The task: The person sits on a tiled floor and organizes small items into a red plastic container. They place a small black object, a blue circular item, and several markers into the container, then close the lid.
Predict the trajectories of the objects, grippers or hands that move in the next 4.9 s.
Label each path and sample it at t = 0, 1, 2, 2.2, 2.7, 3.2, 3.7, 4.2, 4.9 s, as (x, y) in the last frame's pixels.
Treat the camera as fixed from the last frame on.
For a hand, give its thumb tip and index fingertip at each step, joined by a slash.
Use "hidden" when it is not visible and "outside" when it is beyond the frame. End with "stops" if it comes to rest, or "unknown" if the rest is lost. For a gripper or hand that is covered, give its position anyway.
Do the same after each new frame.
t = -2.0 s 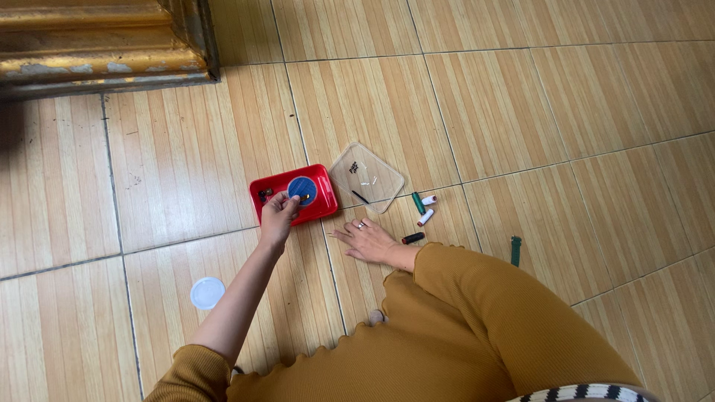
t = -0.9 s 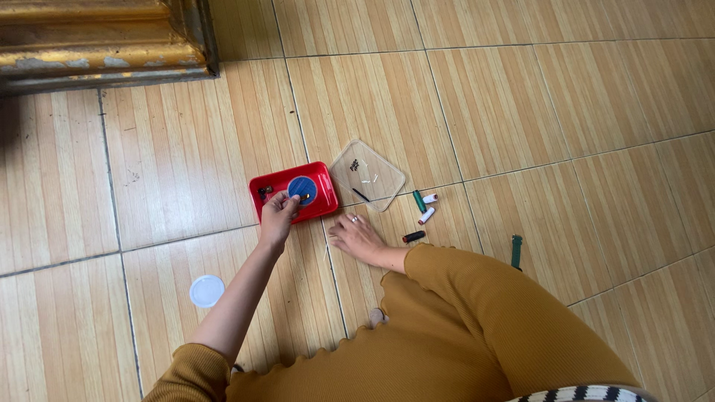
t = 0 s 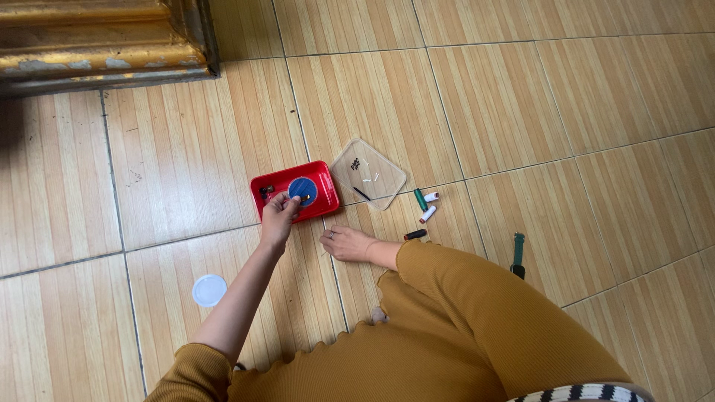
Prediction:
round blue needle case: (303, 192) (310, 184) (309, 197) (311, 197) (320, 201) (325, 208) (324, 212) (325, 215) (323, 207)
thin sewing needle: hidden (337, 202) (342, 208) (339, 210) (340, 211) (340, 221) (338, 225) (339, 228) hidden
left hand: (296, 197)/(300, 197) (300, 188)/(302, 175) (301, 200)/(292, 187) (303, 202)/(295, 188) (314, 208)/(305, 195) (317, 214)/(311, 200) (317, 218)/(311, 204) (318, 222)/(312, 206) (315, 211)/(310, 200)
right hand: (335, 248)/(333, 242) (345, 209)/(338, 201) (354, 216)/(349, 209) (353, 217)/(348, 210) (348, 219)/(347, 210) (346, 220)/(355, 205) (343, 224)/(350, 200) (340, 228)/(346, 200) (345, 220)/(349, 197)

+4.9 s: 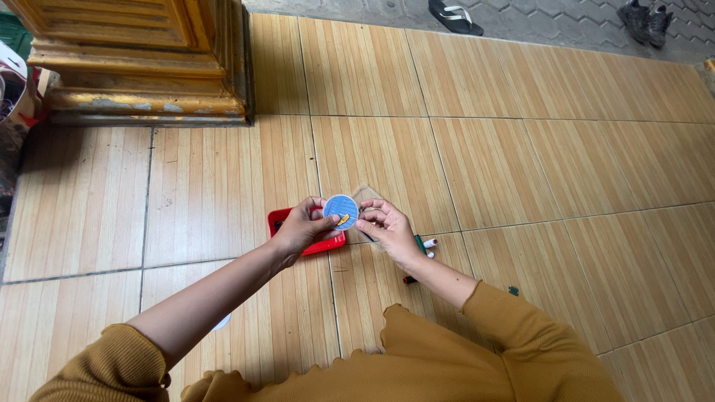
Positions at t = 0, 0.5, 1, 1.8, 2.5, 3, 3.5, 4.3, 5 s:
round blue needle case: (341, 212) (340, 206) (342, 207) (335, 211) (332, 210) (333, 210) (332, 212) (330, 214) (322, 210)
thin sewing needle: hidden hidden hidden (345, 264) (345, 264) (345, 264) (345, 264) (351, 254) (357, 235)
left hand: (334, 215)/(330, 208) (333, 212)/(340, 204) (334, 217)/(332, 204) (328, 220)/(327, 210) (326, 219)/(323, 210) (325, 219)/(324, 210) (325, 220)/(324, 212) (326, 223)/(323, 215) (316, 218)/(314, 210)
right hand: (359, 223)/(362, 206) (355, 230)/(361, 209) (357, 232)/(363, 210) (354, 271)/(354, 264) (353, 262)/(357, 259) (359, 260)/(359, 258) (357, 260)/(356, 258) (354, 259)/(356, 255) (364, 227)/(363, 228)

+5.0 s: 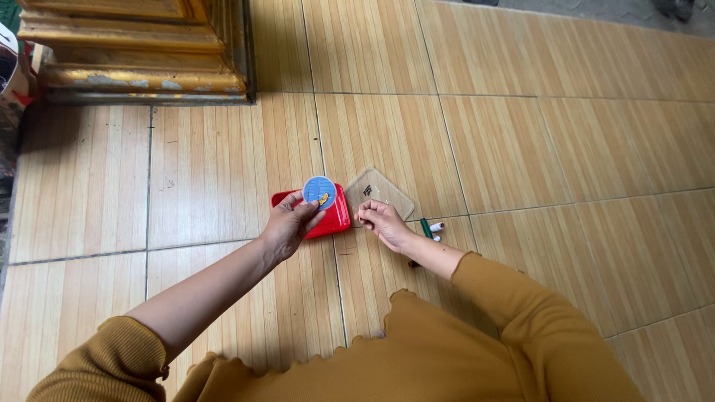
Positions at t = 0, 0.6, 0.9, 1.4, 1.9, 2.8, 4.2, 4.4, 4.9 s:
round blue needle case: (320, 193) (325, 199) (332, 203) (327, 196) (330, 197) (334, 198) (337, 203) stops
thin sewing needle: (355, 219) (351, 209) (351, 206) (357, 203) (356, 199) (353, 201) (351, 209) stops
left hand: (313, 202)/(311, 193) (319, 207)/(315, 197) (325, 212)/(323, 202) (321, 205)/(318, 194) (324, 207)/(320, 197) (326, 209)/(325, 199) (332, 214)/(334, 202) stops
right hand: (362, 211)/(361, 212) (359, 212)/(354, 201) (362, 207)/(359, 201) (364, 208)/(363, 201) (363, 205)/(363, 197) (365, 206)/(363, 200) (358, 212)/(356, 208) (358, 213)/(355, 208) (362, 213)/(362, 210)

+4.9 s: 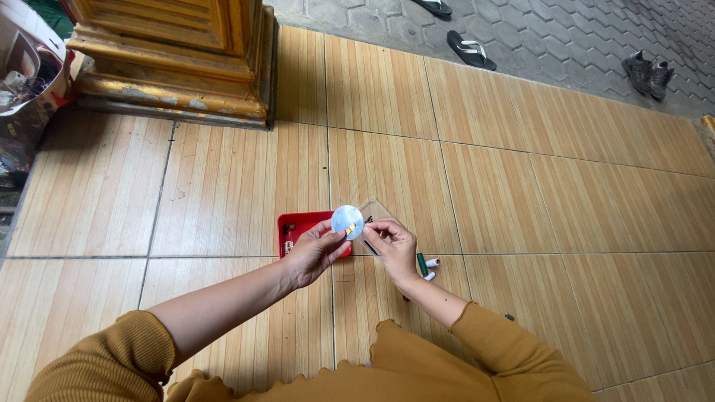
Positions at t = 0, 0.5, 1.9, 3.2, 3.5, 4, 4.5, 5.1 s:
right hand: (367, 231)/(367, 229) (368, 231)/(368, 226) (361, 233)/(363, 222) (371, 218)/(366, 207) (371, 219)/(365, 213) (363, 228)/(359, 213) (363, 236)/(363, 226) (365, 243)/(372, 234)

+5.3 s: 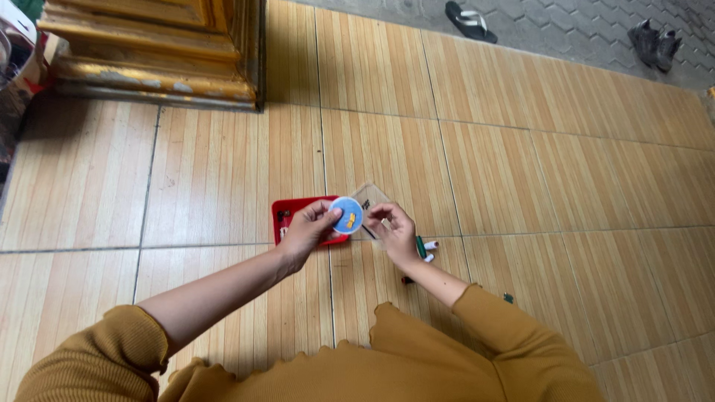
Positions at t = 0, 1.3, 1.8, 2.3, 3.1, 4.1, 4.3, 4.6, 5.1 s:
round blue needle case: (345, 216) (340, 220) (339, 220) (339, 220) (339, 221) (342, 225) (343, 226) (345, 226) (346, 231)
thin sewing needle: hidden hidden (353, 249) (366, 220) (367, 221) (362, 224) (363, 226) stops
left hand: (338, 210)/(343, 211) (333, 215)/(336, 218) (332, 214)/(335, 219) (332, 216)/(335, 219) (332, 217)/(334, 220) (334, 217)/(344, 214) (335, 218)/(343, 215) (338, 220)/(344, 216) (345, 225)/(350, 218)
right hand: (366, 221)/(370, 211) (358, 263)/(355, 254) (356, 260)/(359, 254) (376, 223)/(371, 221) (373, 223)/(377, 212) (375, 227)/(379, 216) (375, 229)/(380, 220) (378, 228)/(382, 217) (379, 226)/(383, 213)

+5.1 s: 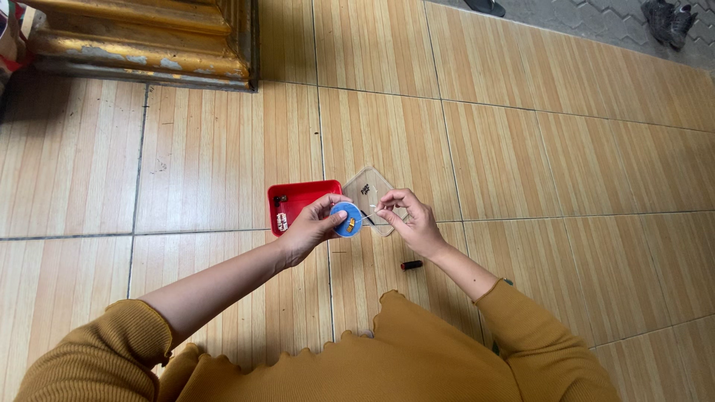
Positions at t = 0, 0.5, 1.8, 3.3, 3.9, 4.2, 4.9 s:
right hand: (380, 214)/(384, 201) (377, 220)/(381, 210) (374, 225)/(371, 208) (369, 231)/(367, 211) (371, 231)/(370, 210) (369, 234)/(371, 205) (369, 232)/(371, 203)

